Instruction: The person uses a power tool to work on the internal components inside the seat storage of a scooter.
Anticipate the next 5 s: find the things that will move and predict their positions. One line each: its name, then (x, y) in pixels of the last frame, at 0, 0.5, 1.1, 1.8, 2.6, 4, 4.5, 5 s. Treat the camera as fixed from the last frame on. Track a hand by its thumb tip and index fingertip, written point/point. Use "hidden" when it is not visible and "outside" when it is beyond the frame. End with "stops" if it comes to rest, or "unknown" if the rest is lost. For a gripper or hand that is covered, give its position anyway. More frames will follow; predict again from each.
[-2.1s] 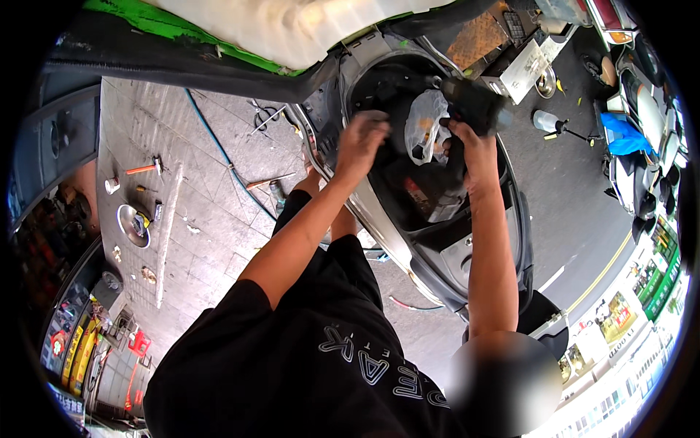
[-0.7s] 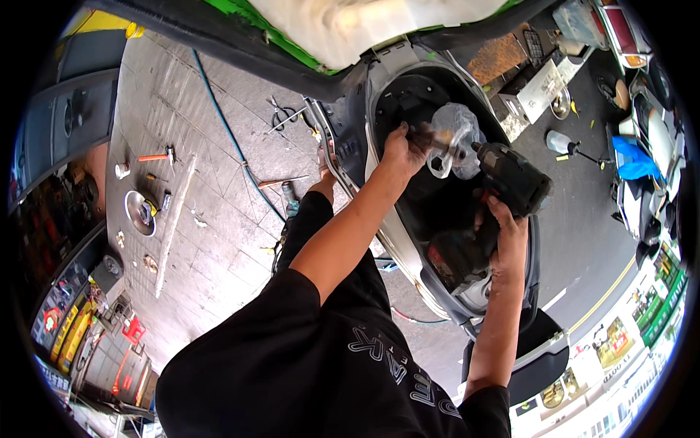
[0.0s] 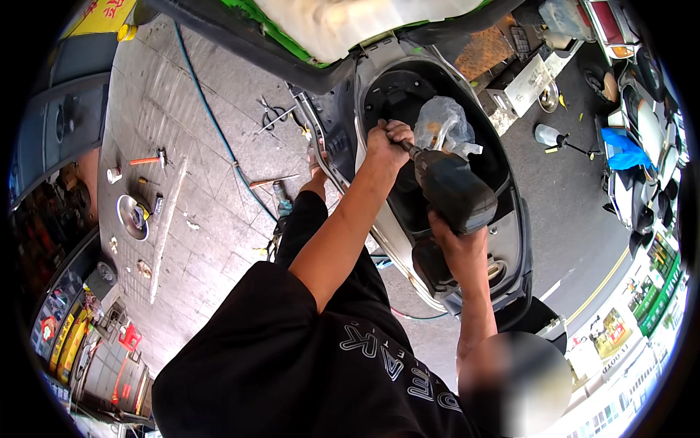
black cordless impact wrench: (451, 203) (394, 168) (383, 155) (378, 151) (416, 129) (412, 122) (396, 136) (447, 144)
metal socket extension bar: (400, 142) (379, 125) hidden hidden hidden hidden hidden hidden
left hand: (381, 117)/(386, 124) (372, 118)/(384, 124) (370, 120)/(385, 124) (364, 120)/(381, 123) (381, 117)/(396, 120) (376, 129)/(355, 96) stops
right hand: (437, 217)/(443, 200) (401, 188)/(418, 156) (389, 170)/(408, 145) (394, 163)/(409, 136) (412, 148)/(431, 123) (409, 145)/(423, 124) (399, 161)/(414, 130) (437, 161)/(448, 160)

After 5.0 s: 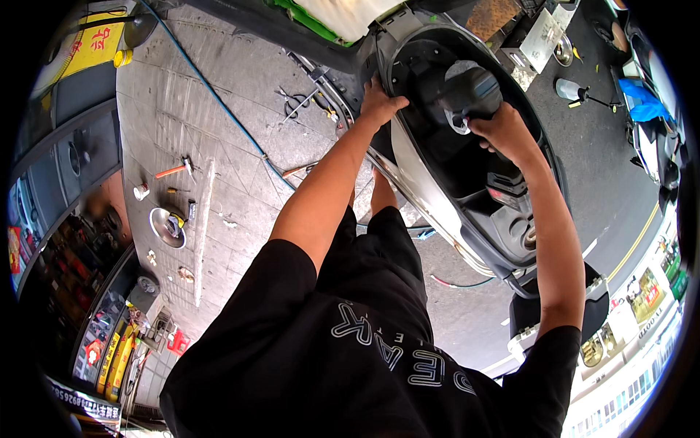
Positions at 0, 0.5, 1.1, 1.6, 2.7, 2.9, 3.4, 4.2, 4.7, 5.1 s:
black cordless impact wrench: (477, 107) (487, 84) (485, 99) (482, 149) (468, 179) stops
left hand: (404, 102)/(374, 70) (343, 169)/(338, 162) (316, 276)/(319, 274) (313, 266)/(316, 264) (176, 185)/(183, 177) (157, 146)/(166, 137) (245, 102)/(250, 81) (218, 129)/(220, 112) (165, 155)/(169, 152) (185, 137)/(194, 129)
right hand: (471, 125)/(480, 124) (476, 95)/(492, 94) (478, 83)/(477, 91) (498, 125)/(481, 124) (500, 180)/(497, 172) (517, 237)/(513, 222) (363, 302)/(359, 300) (385, 293)/(383, 287) (321, 290)/(323, 282) (319, 301)/(324, 293)

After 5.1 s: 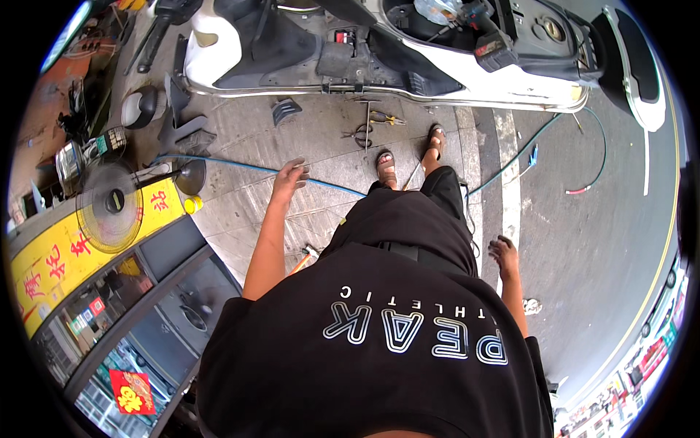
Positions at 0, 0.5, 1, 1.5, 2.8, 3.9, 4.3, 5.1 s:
left hand: (300, 170)/(302, 166) (300, 198)/(302, 196) (311, 186)/(310, 184) (314, 248)/(311, 242) (346, 216)/(349, 214) (333, 302)/(335, 301) (343, 330)/(345, 331) (353, 343)/(358, 345)
right hand: (499, 242)/(497, 237) (453, 303)/(450, 299) (443, 309)/(442, 303) (397, 342)/(395, 338) (433, 321)/(430, 318) (435, 230)/(435, 227) (413, 189)/(413, 186) (382, 123)/(383, 122)

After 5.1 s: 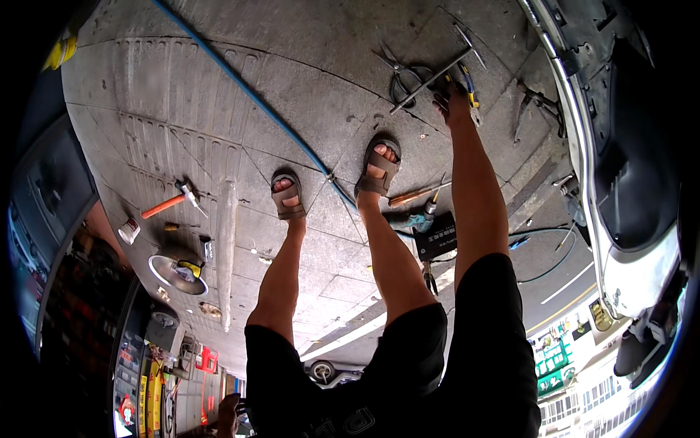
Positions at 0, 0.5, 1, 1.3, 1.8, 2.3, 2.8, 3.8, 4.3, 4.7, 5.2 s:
yellow and blue handled pliers: (468, 93) (438, 163) (450, 344) (610, 303) (654, 225) (610, 148) (612, 149) (500, 199) hidden hidden hidden
left hand: (233, 389)/(237, 387) (211, 352)/(213, 350) (525, 410)/(520, 375) (635, 366)/(634, 345) unknown
right hand: (451, 85)/(450, 82) (452, 178)/(455, 176) (486, 423)/(519, 393) (588, 412)/(580, 400) unknown

